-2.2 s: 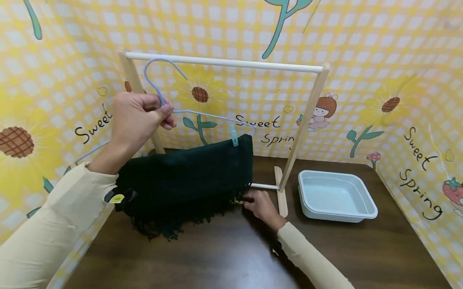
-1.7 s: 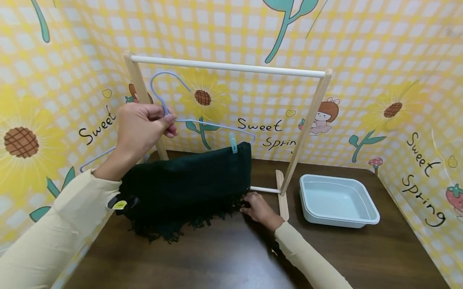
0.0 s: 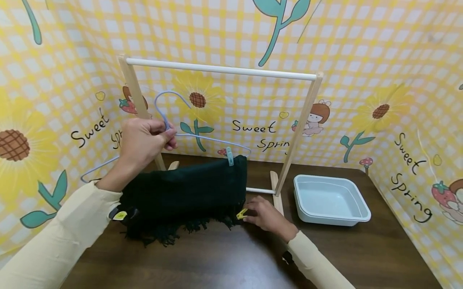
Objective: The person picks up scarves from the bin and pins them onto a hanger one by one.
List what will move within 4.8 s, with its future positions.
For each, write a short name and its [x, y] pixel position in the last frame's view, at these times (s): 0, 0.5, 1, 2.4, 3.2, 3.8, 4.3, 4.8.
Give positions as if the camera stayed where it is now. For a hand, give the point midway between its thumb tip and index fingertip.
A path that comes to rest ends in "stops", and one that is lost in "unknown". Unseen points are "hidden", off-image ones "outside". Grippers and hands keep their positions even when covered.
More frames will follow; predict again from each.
light blue wire hanger: [171, 134] [175, 135] [176, 136] [189, 141] [190, 145] [191, 142] [196, 138] [204, 136]
dark green fringed scarf: [184, 197] [186, 198] [185, 199] [186, 205] [185, 208] [188, 207] [195, 207] [205, 211]
yellow clothespin: [242, 214] [240, 209] [237, 201] [208, 181] [194, 178] [187, 179] [178, 175] [165, 174]
teal clothespin: [230, 157] [232, 159] [233, 160] [244, 165] [244, 169] [246, 169] [253, 168] [261, 168]
left hand: [171, 131] [174, 133] [176, 134] [188, 140] [188, 144] [190, 143] [194, 139] [202, 136]
right hand: [236, 212] [234, 208] [232, 200] [202, 180] [188, 179] [180, 177] [171, 173] [159, 169]

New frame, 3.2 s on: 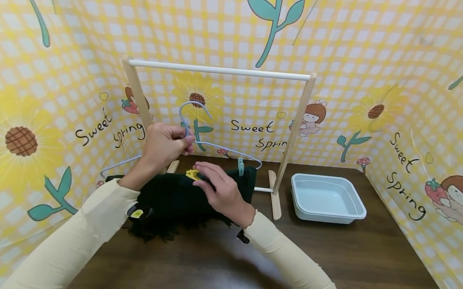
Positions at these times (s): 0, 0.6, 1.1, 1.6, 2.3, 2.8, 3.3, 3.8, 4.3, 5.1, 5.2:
light blue wire hanger: [190, 142] [191, 140] [195, 136] [202, 134] [205, 139] [206, 143] [204, 144] [206, 141] [203, 137] [198, 129] [196, 128]
dark green fringed scarf: [184, 202] [187, 202] [194, 201] [203, 205] [213, 203] [217, 201] [217, 202] [216, 197] [211, 199] [204, 196] [203, 196]
yellow clothespin: [193, 174] [187, 175] [178, 171] [165, 170] hidden hidden hidden hidden [160, 181] [154, 177] [152, 176]
teal clothespin: [241, 166] [243, 166] [249, 165] [257, 164] [262, 169] [263, 172] [264, 169] [264, 167] [260, 163] [253, 154] [252, 153]
left hand: [187, 142] [189, 140] [193, 137] [201, 134] [204, 138] [205, 144] [204, 145] [207, 141] [204, 137] [199, 128] [197, 127]
right hand: [187, 175] [180, 174] [171, 169] [160, 165] unknown

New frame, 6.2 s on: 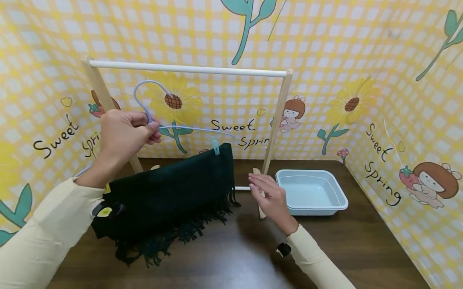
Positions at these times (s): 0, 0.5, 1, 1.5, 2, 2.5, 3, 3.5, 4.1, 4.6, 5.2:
light blue wire hanger: [153, 127] [148, 125] [142, 123] [136, 123] [135, 124] [132, 127] [136, 132] [130, 125] [125, 115] [119, 108] [112, 104]
dark green fringed scarf: [168, 199] [164, 197] [158, 196] [154, 197] [152, 197] [150, 197] [153, 198] [150, 195] [143, 190] [137, 187] [131, 185]
yellow clothespin: [106, 188] [102, 187] [95, 187] [89, 187] [87, 188] [87, 190] [90, 192] [84, 188] [79, 181] [74, 178] [69, 175]
teal clothespin: [216, 147] [212, 144] [207, 143] [202, 142] [200, 143] [198, 144] [200, 148] [196, 142] [190, 132] [185, 127] [179, 122]
left hand: [154, 124] [150, 123] [143, 121] [137, 119] [135, 121] [134, 123] [136, 130] [132, 121] [127, 112] [122, 108] [117, 104]
right hand: [241, 181] [257, 171] [267, 162] [265, 156] [258, 155] stops

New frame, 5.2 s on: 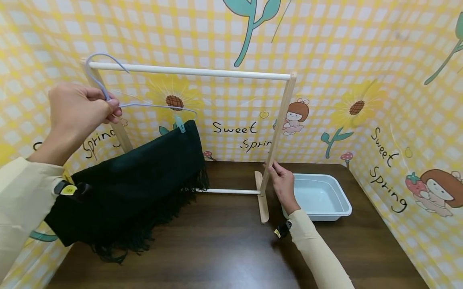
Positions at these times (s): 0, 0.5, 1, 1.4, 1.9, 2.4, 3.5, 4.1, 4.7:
light blue wire hanger: [112, 106] [107, 103] [107, 101] [106, 101] [105, 97] [107, 99] [114, 109] stops
dark green fringed scarf: [130, 189] [123, 187] [123, 184] [124, 182] [125, 181] [125, 182] [129, 184] [132, 184] [124, 187]
yellow clothespin: [67, 178] hidden hidden hidden hidden hidden hidden [81, 177] [77, 176]
teal clothespin: [180, 124] [171, 121] [169, 118] [170, 118] [170, 115] [166, 115] [164, 120] [170, 121] [169, 123]
left hand: [117, 106] [110, 101] [111, 96] [107, 96] [108, 93] [110, 95] [116, 107] [99, 103] [144, 141]

